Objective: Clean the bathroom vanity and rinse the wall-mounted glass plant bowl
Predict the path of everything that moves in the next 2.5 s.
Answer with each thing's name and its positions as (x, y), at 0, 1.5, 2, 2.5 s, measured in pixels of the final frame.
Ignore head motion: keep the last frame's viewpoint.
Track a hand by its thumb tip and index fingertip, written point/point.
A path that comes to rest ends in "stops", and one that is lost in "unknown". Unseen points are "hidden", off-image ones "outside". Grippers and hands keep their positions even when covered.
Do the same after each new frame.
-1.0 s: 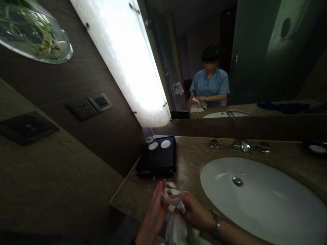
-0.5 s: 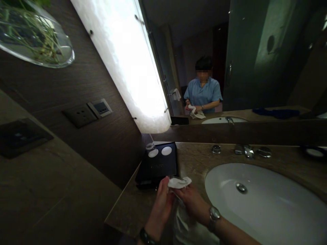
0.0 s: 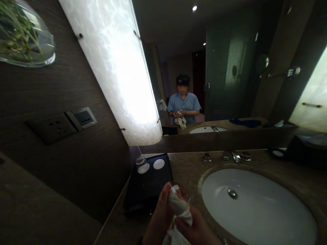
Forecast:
clear drinking glass: (176, 199) (160, 114) (165, 168) (170, 220)
white cloth: (178, 218) hidden (175, 239) outside
left hand: (169, 183)/(176, 186) (145, 115)/(158, 113) unknown

